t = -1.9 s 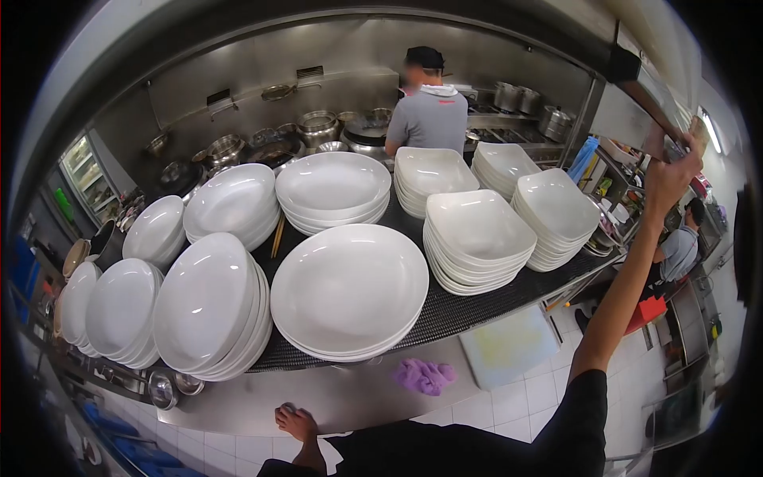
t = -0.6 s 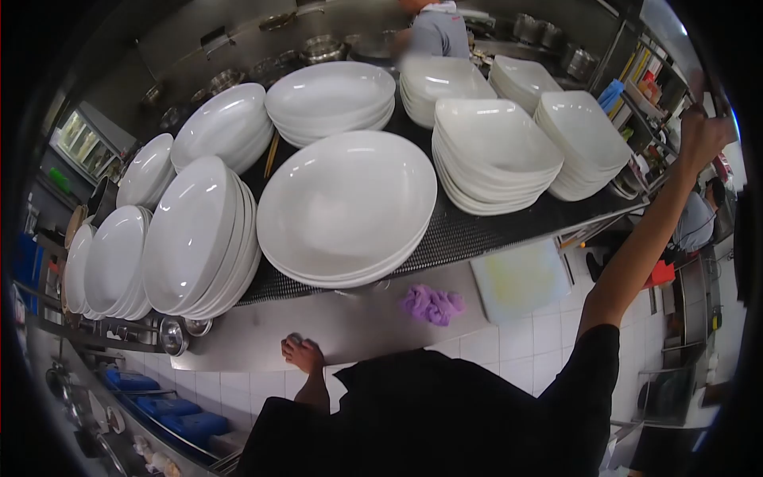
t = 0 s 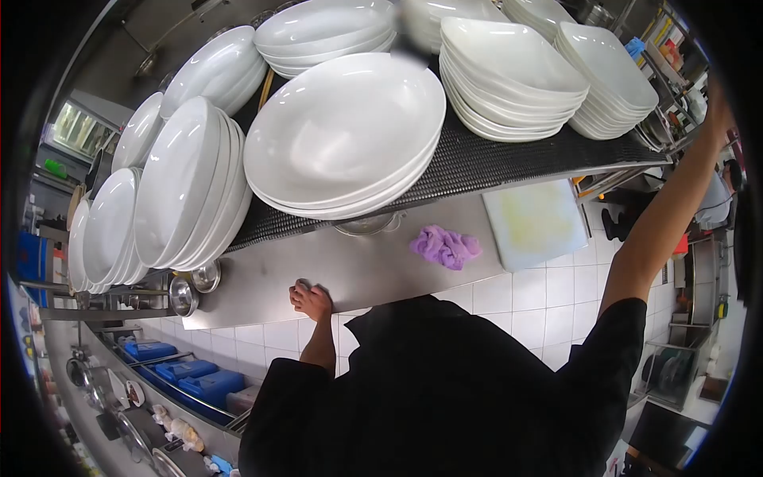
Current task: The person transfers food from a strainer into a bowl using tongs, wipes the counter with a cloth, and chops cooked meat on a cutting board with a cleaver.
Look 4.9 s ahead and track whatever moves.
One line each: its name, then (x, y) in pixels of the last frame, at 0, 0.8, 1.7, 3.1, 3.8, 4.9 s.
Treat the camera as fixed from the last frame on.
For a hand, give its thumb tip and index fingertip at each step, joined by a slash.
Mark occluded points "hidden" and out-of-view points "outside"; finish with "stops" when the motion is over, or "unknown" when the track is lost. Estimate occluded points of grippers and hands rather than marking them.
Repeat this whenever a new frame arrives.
left hand: (312, 289)/(299, 282) (239, 454)/(221, 454) outside outside unknown

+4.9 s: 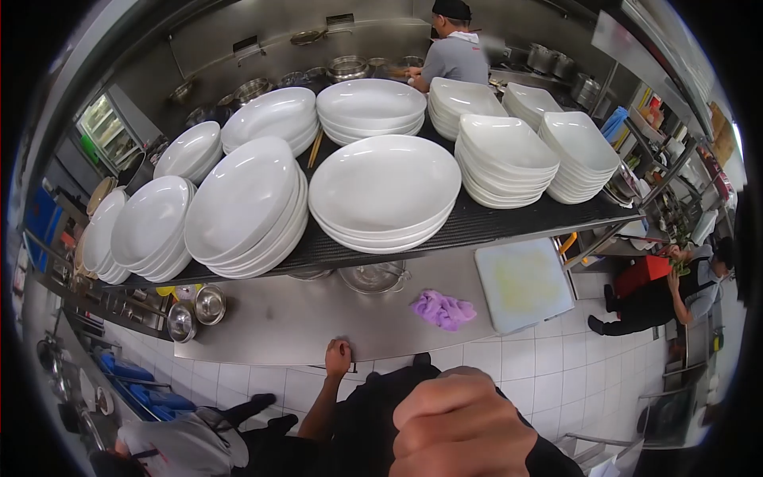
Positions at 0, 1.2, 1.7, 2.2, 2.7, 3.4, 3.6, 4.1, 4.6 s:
right hand: outside (512, 305)/(515, 303) stops

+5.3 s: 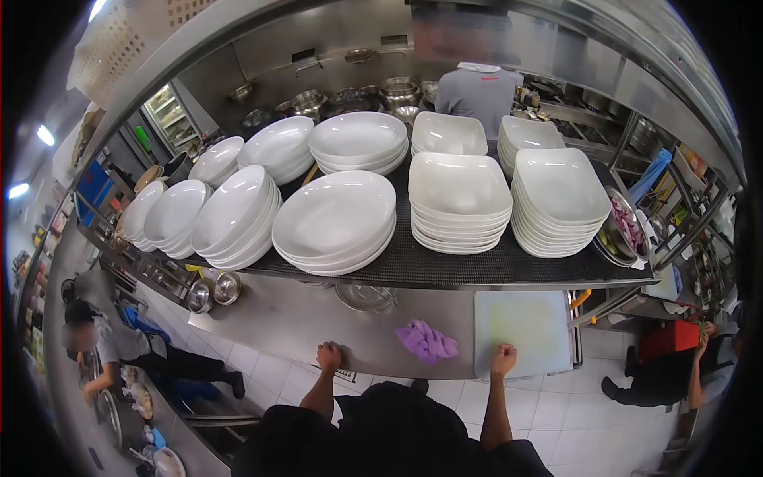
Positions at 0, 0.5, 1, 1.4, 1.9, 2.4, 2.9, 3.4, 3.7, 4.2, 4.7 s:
left hand: (334, 345)/(331, 345) (337, 355)/(335, 355) (347, 418)/(348, 419) (357, 441)/(358, 440) (358, 451)/(360, 449) (409, 430)/(405, 432) (404, 413)/(403, 413) (365, 370)/(366, 372) (365, 371)/(366, 372) (367, 381)/(368, 381) (365, 419)/(362, 418)
right hand: (503, 346)/(503, 347) (531, 293)/(531, 284) (506, 281)/(505, 276) (508, 283)/(507, 277) (509, 284)/(508, 278) (507, 292)/(509, 278) (504, 289)/(505, 275) (506, 287)/(504, 271) (505, 288)/(505, 273) (504, 292)/(506, 276) (500, 301)/(506, 285)

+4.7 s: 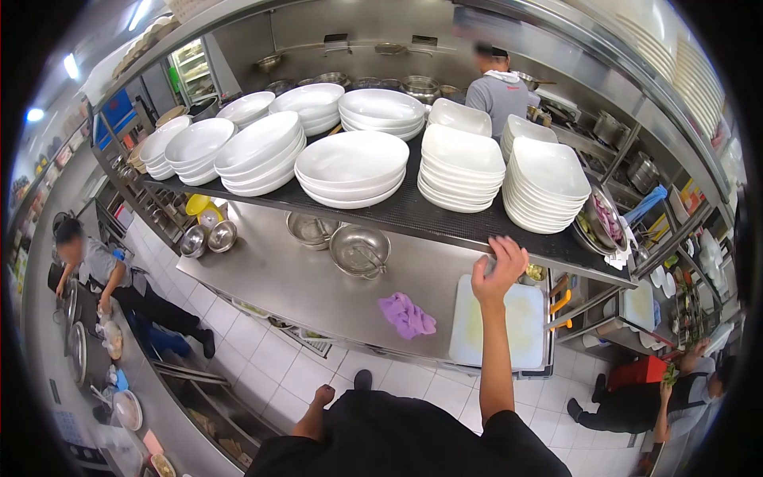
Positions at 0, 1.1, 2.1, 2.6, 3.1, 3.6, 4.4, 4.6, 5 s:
purple cloth: (407, 316) (419, 330) (415, 318) (415, 317) (414, 317) (416, 320) (423, 324) stops
grey plastic tub: hidden hidden hidden hidden hidden hidden (420, 380) (455, 373) (469, 384)
left hand: (334, 388)/(331, 387) (307, 304)/(307, 302) (309, 300)/(305, 298) (310, 300)/(305, 297) (310, 300)/(304, 298) (310, 299)/(306, 296) (402, 389)/(406, 389) (401, 443)/(403, 439) (407, 465)/(410, 461)
right hand: (486, 262)/(492, 246) (418, 350)/(423, 337) (426, 329)/(428, 324) (426, 327)/(428, 323) (426, 327)/(427, 323) (423, 326)/(428, 323) (455, 379)/(452, 380) (481, 361)/(474, 368) (474, 387)/(472, 387)

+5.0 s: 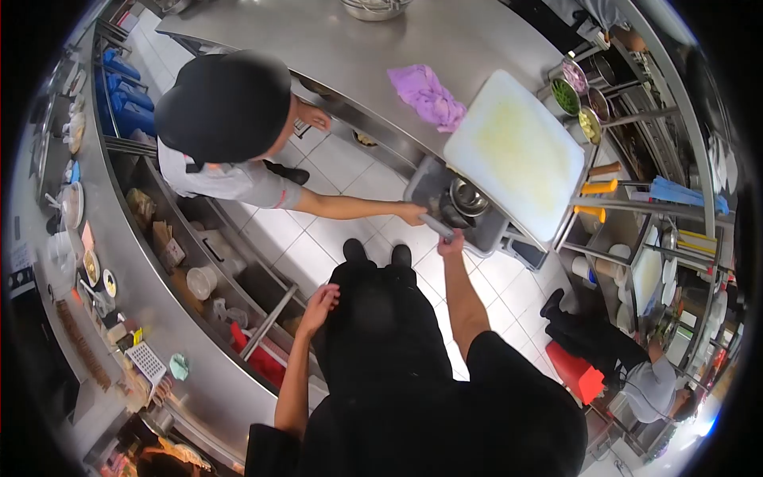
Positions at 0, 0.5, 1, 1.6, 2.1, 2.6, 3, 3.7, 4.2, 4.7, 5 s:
purple cloth: (426, 97) (426, 97) (426, 97) (427, 93) (416, 97) (404, 101) (450, 83) (455, 96) (320, 40) (267, 7) (275, 7)
grey plastic tub: (457, 206) (382, 234) (77, 146) stops
left hand: (332, 291)/(337, 288) (330, 330)/(334, 328) (307, 371)/(312, 369) (287, 301)/(292, 301) (295, 239)/(300, 239) (282, 170)/(280, 170) (245, 27)/(233, 19) (267, 23)/(255, 15) (292, 46)/(302, 24) (258, 21)/(259, 7) (271, 25)/(267, 11)
right hand: (455, 226)/(452, 226) (351, 284)/(343, 289) (211, 388)/(205, 381) (421, 129)/(421, 101) (472, 41)/(466, 30) (393, 108)/(396, 98) (443, 102)/(462, 90) (438, 99)/(453, 99) outside unknown

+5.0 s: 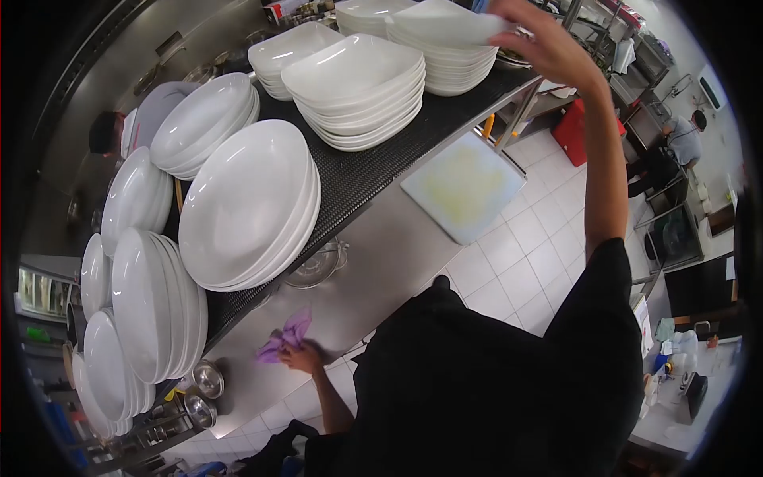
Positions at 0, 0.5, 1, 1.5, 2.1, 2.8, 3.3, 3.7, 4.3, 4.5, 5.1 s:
purple cloth: (285, 337) (309, 316) (335, 307) (346, 290) stops
white square bowl: (447, 24) (423, 253) (404, 249) stops
steel cleaver: hidden hidden hidden hidden hidden (561, 120) (507, 161) (489, 167) (495, 168) stops
left hand: (301, 344)/(283, 344) (330, 325)/(311, 321) (375, 305)/(357, 297) (479, 240)/(476, 232) (482, 261)/(479, 258) (464, 208)/(461, 198) (473, 188)/(473, 182) stops
right hand: (505, 39)/(506, 23) (447, 270)/(441, 260) (416, 270)/(410, 263) (518, 108)/(514, 105) (472, 110)/(470, 108) (580, 137)/(585, 138) (540, 176)/(539, 171) (516, 178)/(517, 174) (521, 180)/(522, 176) stops

